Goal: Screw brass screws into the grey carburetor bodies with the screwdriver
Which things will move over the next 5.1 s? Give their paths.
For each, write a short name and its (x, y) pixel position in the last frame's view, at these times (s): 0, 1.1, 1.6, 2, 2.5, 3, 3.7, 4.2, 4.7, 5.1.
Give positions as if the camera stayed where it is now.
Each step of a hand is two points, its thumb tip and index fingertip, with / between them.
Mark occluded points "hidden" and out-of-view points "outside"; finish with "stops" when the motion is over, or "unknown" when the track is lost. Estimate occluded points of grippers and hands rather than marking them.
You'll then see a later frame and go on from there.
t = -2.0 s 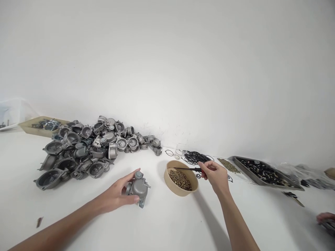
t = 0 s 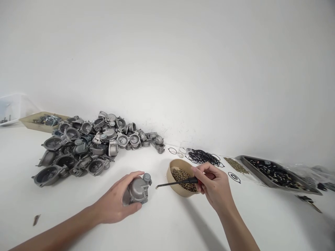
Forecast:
red-handled screwdriver: (193, 181) (183, 185) (183, 185) (182, 185) (180, 184) (202, 168) (200, 166) (204, 165) (200, 168) (185, 180)
small brass screw: (157, 188) (149, 195) (148, 196) (148, 195) (147, 193) hidden hidden hidden hidden hidden
small brass screw: hidden hidden hidden hidden hidden hidden hidden hidden (169, 176) (151, 199)
left hand: (138, 204)/(143, 174) (140, 203)/(143, 175) (139, 204)/(143, 175) (138, 203)/(143, 175) (136, 205)/(142, 174) (136, 203)/(148, 179) (135, 210)/(145, 184) (136, 210)/(145, 189) (138, 209)/(146, 189) (140, 210)/(145, 186)
right hand: (191, 166)/(200, 177) (180, 169)/(190, 181) (179, 169)/(190, 181) (179, 170)/(189, 181) (178, 170)/(188, 182) (204, 159)/(208, 168) (200, 159)/(203, 162) (207, 158)/(210, 161) (206, 160)/(206, 163) (191, 169)/(192, 171)

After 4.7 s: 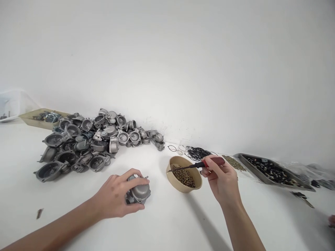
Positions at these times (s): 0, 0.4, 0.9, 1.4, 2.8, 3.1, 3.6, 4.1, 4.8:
red-handled screwdriver: (199, 165) (184, 176) (180, 179) (178, 180) (190, 155) (171, 166) (163, 175) (161, 176) (155, 177)
small brass screw: (169, 172) (151, 194) (146, 197) (143, 197) hidden hidden hidden hidden hidden
left hand: (139, 203)/(146, 184) (140, 205)/(145, 182) (139, 201)/(145, 182) (140, 200)/(145, 181) (123, 196)/(146, 197) (138, 205)/(141, 198) (138, 202)/(143, 188) (139, 202)/(147, 183) (142, 206)/(147, 188)
right hand: (206, 157)/(206, 160) (191, 165)/(191, 167) (185, 170)/(186, 170) (185, 171)/(184, 170) (198, 146)/(199, 136) (177, 157)/(176, 150) (167, 167)/(161, 159) (166, 171)/(157, 161) (153, 177)/(146, 160)

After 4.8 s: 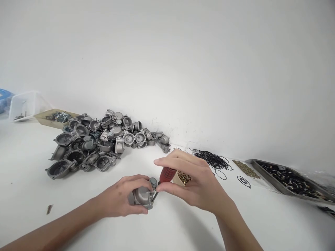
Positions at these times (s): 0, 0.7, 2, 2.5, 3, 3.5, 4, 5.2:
red-handled screwdriver: (162, 183) (163, 181) (164, 178) (174, 167) (166, 186) (158, 185) stops
left hand: (147, 211)/(153, 193) (141, 212)/(150, 191) (143, 203)/(149, 188) (147, 207)/(143, 183) (144, 211)/(149, 190) stops
right hand: (159, 183)/(153, 164) (160, 182)/(156, 163) (162, 176)/(157, 161) (178, 164)/(179, 148) (168, 184)/(168, 164) (161, 185)/(159, 165) (160, 178)/(155, 155) (164, 178)/(157, 156)

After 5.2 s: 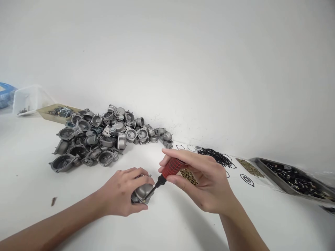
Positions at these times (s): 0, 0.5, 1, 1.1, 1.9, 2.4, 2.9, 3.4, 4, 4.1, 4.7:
red-handled screwdriver: (162, 180) (156, 187) (156, 185) (156, 185) (156, 182) (158, 182) (159, 186) (159, 183) (158, 181) (158, 178) (158, 176)
left hand: (145, 206)/(151, 186) (145, 205)/(153, 184) (143, 202)/(152, 183) (144, 201)/(153, 182) (143, 202)/(152, 185) (145, 203)/(152, 184) (145, 202)/(153, 184) (145, 202)/(153, 183) (144, 198)/(152, 181) (145, 198)/(152, 180) (145, 194)/(150, 179)
right hand: (168, 174)/(162, 152) (160, 188)/(154, 169) (161, 182)/(152, 164) (161, 183)/(156, 167) (155, 183)/(153, 159) (156, 188)/(156, 155) (161, 184)/(152, 168) (163, 182)/(154, 169) (154, 181)/(153, 162) (155, 178)/(151, 161) (157, 175)/(153, 164)

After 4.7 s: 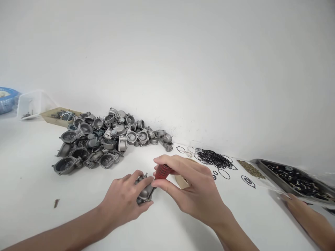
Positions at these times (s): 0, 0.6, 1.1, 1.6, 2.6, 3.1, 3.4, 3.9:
grey carburetor body: (144, 190) (143, 182) (142, 180) (143, 181) (154, 193) (261, 177) (257, 187) (253, 188)
red-handled screwdriver: (159, 178) (209, 161) (202, 172) (198, 170) (198, 173) stops
left hand: (145, 196)/(150, 180) (141, 195)/(147, 165) (141, 197)/(138, 152) (143, 196)/(145, 168) (144, 199)/(147, 165) (145, 190)/(134, 195) (145, 189)/(131, 193) (144, 192)/(131, 195)
right hand: (157, 176)/(152, 165) (212, 158)/(225, 164) (206, 175)/(201, 171) (200, 173)/(195, 169) (151, 205)/(159, 173) (246, 171)/(275, 169) (243, 180)/(266, 180) (239, 179)/(259, 180)

